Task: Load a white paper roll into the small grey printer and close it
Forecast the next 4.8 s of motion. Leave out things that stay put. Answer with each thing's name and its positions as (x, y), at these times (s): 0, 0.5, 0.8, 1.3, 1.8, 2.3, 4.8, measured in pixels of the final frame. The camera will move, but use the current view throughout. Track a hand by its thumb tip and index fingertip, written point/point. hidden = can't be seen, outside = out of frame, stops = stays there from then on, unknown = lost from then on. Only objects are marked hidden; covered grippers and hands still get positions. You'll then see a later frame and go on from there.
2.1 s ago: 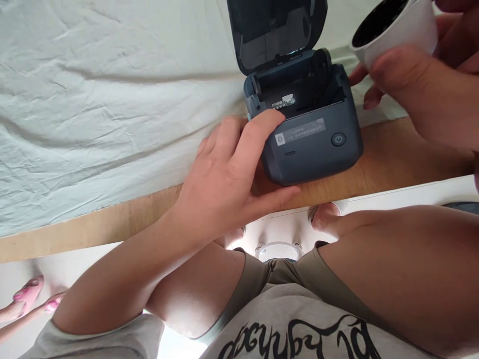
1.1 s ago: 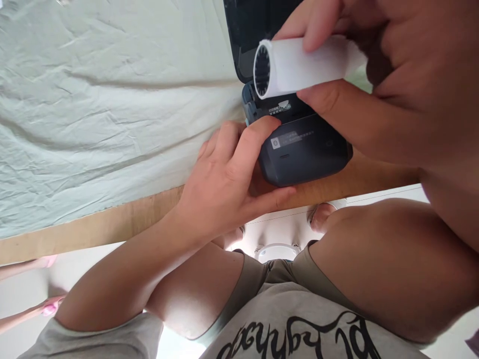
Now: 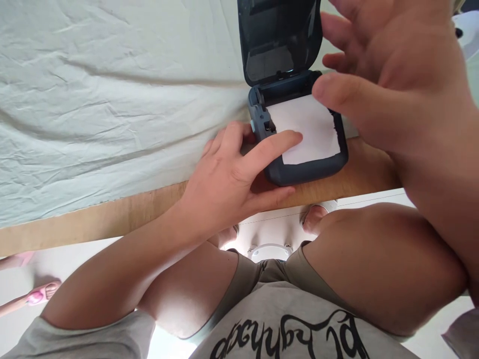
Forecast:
thin white paper roll with wide black core: (301, 120) (303, 123) (311, 138) (311, 138) (311, 138) (311, 138) (378, 86)
left hand: (283, 187)/(296, 137) (288, 187)/(294, 138) (287, 187)/(291, 116) (284, 187)/(275, 102) (285, 196)/(271, 118) (284, 183)/(266, 118) (288, 186)/(258, 111)

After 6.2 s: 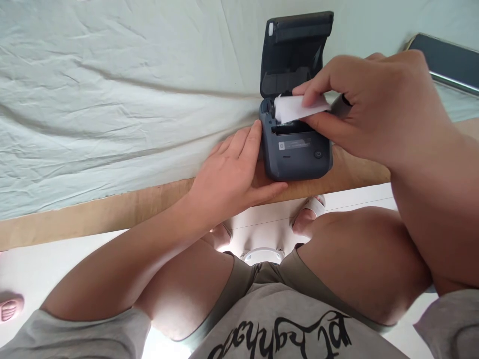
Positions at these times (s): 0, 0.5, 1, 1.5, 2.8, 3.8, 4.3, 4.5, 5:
thick white paper roll with narrow core: (301, 107) (296, 127) (297, 132) (301, 145) (300, 143) (300, 143) (294, 125) (322, 112) (430, 64)
left hand: (281, 184)/(259, 122) (279, 183)/(285, 137) (273, 180)/(288, 149) (273, 178)/(287, 149) (279, 182)/(267, 126) (282, 179)/(263, 123) (284, 183)/(257, 122) (284, 182)/(258, 123) (275, 179)/(257, 121)
right hand: (309, 109)/(306, 103) (312, 137)/(310, 138) (325, 90)/outside (323, 98)/(317, 81) (314, 159)/(328, 158) (310, 97)/(311, 89) (282, 136)/(292, 111) unknown

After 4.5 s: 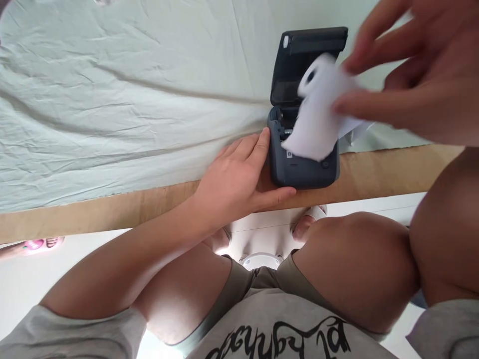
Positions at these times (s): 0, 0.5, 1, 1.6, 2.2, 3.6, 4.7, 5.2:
thin white paper roll with wide black core: (356, 128) (356, 128) (356, 128) (367, 84) (308, 115) (308, 138) (313, 150) (313, 150)
thick white paper roll with narrow core: (332, 123) (442, 82) (414, 101) stops
left hand: (290, 190)/(267, 129) (281, 186)/(266, 128) (282, 185)/(266, 127) (288, 187)/(270, 128) (290, 190)/(269, 129) (284, 185)/(294, 155) (284, 190)/(269, 130) (284, 184)/(270, 130)

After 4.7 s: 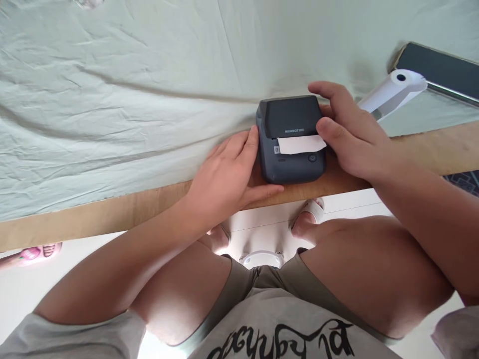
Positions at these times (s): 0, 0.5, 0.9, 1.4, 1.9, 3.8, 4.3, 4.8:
thin white paper roll with wide black core: (301, 145) (301, 145) (301, 145) (293, 128) (423, 28) (347, 100) stops
thick white paper roll with narrow core: (391, 92) (391, 92) (391, 92) (391, 92) (391, 92) (358, 56) (289, 115) (290, 131)
left hand: (276, 186)/(258, 126) (275, 180)/(259, 127) (277, 181)/(258, 125) (282, 184)/(258, 127) (280, 184)/(257, 127) (278, 183)/(253, 124) (279, 185)/(256, 125) (276, 181)/(284, 139)
right hand: (319, 118)/(303, 89) (308, 131)/(306, 87) (332, 65)/(345, 74) (284, 129)/(285, 114) outside (350, 81)/(322, 28) (298, 111)/(295, 106) (308, 131)/(303, 136)

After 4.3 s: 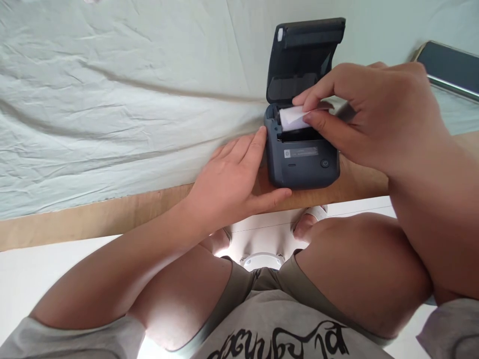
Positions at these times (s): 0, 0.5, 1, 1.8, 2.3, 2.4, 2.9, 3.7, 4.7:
thick white paper roll with narrow core: (299, 118) (301, 135) (305, 137) (308, 151) (308, 151) (308, 151) (308, 151) (308, 151) (304, 140)
left hand: (287, 191)/(263, 128) (283, 187)/(293, 143) (279, 184)/(291, 155) (282, 188)/(288, 131) (280, 187)/(279, 127) (282, 189)/(268, 123) (287, 198)/(272, 139) (284, 202)/(274, 144) (290, 202)/(267, 131)
right hand: (310, 114)/(306, 108) (322, 137)/(315, 140) (344, 88)/(365, 3) (311, 119)/(339, 154) (316, 123)/(353, 154) (316, 123)/(350, 159) (344, 130)/(357, 169) (342, 143)/(340, 169) (312, 130)/(309, 123)

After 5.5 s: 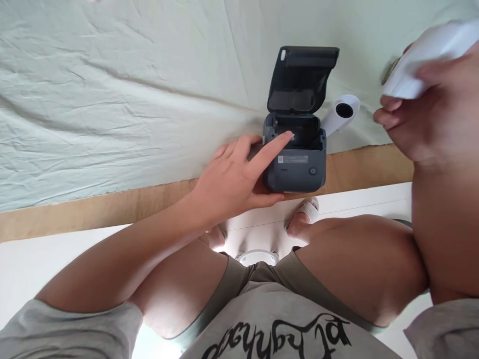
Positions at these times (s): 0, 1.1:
left hand: (276, 194)/(282, 135) (270, 192)/(278, 145)

